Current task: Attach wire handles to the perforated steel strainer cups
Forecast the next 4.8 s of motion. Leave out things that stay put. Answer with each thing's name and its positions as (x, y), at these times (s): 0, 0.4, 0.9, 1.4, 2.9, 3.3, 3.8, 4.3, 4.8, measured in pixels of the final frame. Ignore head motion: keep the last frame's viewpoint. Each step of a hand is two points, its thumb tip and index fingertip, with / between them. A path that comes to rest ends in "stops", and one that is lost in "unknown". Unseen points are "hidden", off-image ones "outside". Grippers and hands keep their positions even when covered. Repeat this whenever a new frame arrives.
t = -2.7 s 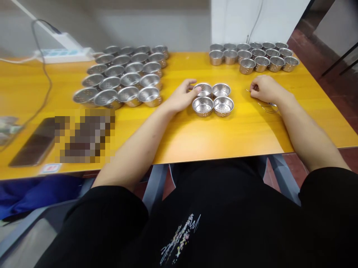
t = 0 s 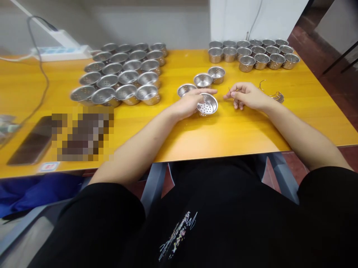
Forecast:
perforated steel strainer cup: (208, 104) (214, 110) (217, 111) (216, 105) (214, 103) (214, 102) (216, 103) (218, 106) (219, 106)
curved wire handle: (229, 93) (233, 83) (233, 85) (234, 86) (228, 93) (225, 97) (225, 99) (226, 102) hidden
left hand: (206, 104)/(217, 96) (215, 99)/(222, 100) (221, 128)/(224, 93) (220, 123)/(220, 96) (222, 121)/(218, 92) (222, 120)/(220, 91) (223, 121)/(223, 90) (225, 121)/(229, 96) (225, 121)/(230, 97)
right hand: (224, 97)/(232, 95) (226, 88)/(235, 85) (226, 89)/(234, 86) (227, 79)/(237, 87) (224, 90)/(233, 98) (225, 94)/(233, 104) (227, 95)/(234, 108) (225, 99)/(238, 108) (224, 101)/(239, 110)

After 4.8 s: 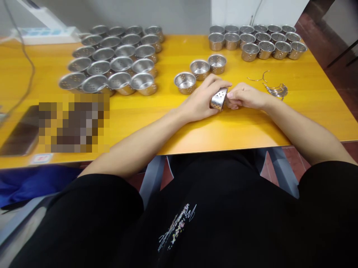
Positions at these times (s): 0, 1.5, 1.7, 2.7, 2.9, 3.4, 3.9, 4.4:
left hand: (225, 114)/(231, 89) (223, 112)/(232, 87) (223, 112)/(233, 88) (226, 115)/(226, 84) (225, 117)/(224, 85) (224, 118)/(223, 91) stops
right hand: (225, 92)/(240, 102) (223, 95)/(239, 104) (223, 93)/(238, 104) (216, 87)/(225, 86) (216, 88)/(224, 86) (217, 90)/(223, 89) (218, 92)/(223, 90) (221, 92)/(222, 91)

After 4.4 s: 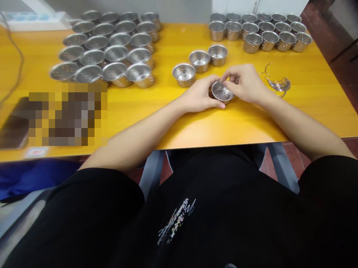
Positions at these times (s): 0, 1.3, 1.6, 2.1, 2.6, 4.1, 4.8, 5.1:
right hand: (221, 86)/(222, 85) (220, 88)/(224, 84) (222, 92)/(225, 85) (224, 95)/(226, 85) (223, 94)/(226, 86) (224, 92)/(227, 85) (220, 88)/(227, 79) (216, 80)/(229, 73)

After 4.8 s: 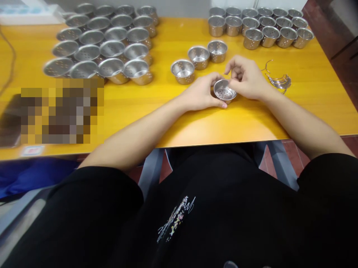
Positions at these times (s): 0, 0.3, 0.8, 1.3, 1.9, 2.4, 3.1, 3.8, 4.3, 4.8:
perforated steel strainer cup: (224, 91) (222, 86) (216, 76) (220, 82) (218, 84) (218, 86) (217, 89) (218, 88) (216, 79) (214, 80)
curved wire handle: (227, 86) (225, 79) (226, 77) (227, 86) hidden hidden hidden hidden (225, 76) (217, 81)
left hand: (224, 111)/(225, 84) (224, 107)/(224, 77) (222, 93)/(225, 62) (224, 100)/(230, 72) (221, 103)/(228, 74) (220, 102)/(227, 79) (221, 105)/(226, 82) (225, 102)/(225, 81) (226, 96)/(218, 66) (226, 96)/(219, 69)
right hand: (219, 85)/(227, 76) (216, 77)/(229, 70) (225, 71)/(230, 80) (226, 87)/(235, 97) (221, 84)/(236, 96) (219, 91)/(235, 99) (215, 100)/(230, 105) (213, 100)/(231, 106) (219, 69)/(226, 76) (213, 86)/(213, 89)

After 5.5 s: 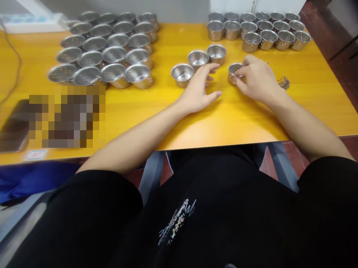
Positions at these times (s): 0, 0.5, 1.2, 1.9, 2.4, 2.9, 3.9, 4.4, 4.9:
perforated steel strainer cup: (235, 74) (239, 55) (234, 40) stops
perforated steel strainer cup: (216, 54) (216, 54) (216, 54) (216, 54) (221, 67) (211, 82) (215, 88) stops
perforated steel strainer cup: (197, 60) (197, 60) (197, 60) (197, 60) (187, 54) (177, 49) stops
perforated steel strainer cup: (182, 75) (182, 75) (182, 75) (182, 75) (175, 71) stops
curved wire handle: (265, 68) (265, 68) (265, 68) hidden hidden hidden (264, 66) (266, 65) (266, 60)
left hand: (221, 97)/(219, 68) (222, 95)/(220, 73) (219, 100)/(223, 92) (219, 101)/(223, 93) (209, 91)/(214, 69) (220, 97)/(213, 60) (221, 105)/(219, 66) (222, 107)/(220, 66) (223, 107)/(222, 66)
right hand: (226, 79)/(230, 83) (224, 77)/(231, 82) (230, 78)/(227, 75) unknown

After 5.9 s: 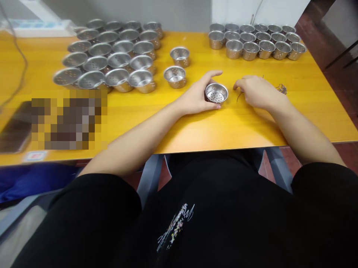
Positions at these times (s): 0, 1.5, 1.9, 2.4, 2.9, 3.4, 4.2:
curved wire handle: (239, 96) (227, 87) (229, 73) (226, 80) (228, 83) (225, 86) (225, 91)
left hand: (218, 114)/(221, 74) (221, 109)/(219, 72) (223, 110)/(220, 72) (223, 111)/(223, 72) (222, 114)/(223, 74) (223, 114)/(224, 74) (224, 115)/(226, 84)
right hand: (239, 92)/(231, 91) (218, 87)/(226, 83) (221, 69)/(227, 84) (218, 74)/(228, 94) (222, 79)/(231, 95) (221, 78)/(229, 96) (214, 91)/(233, 102)

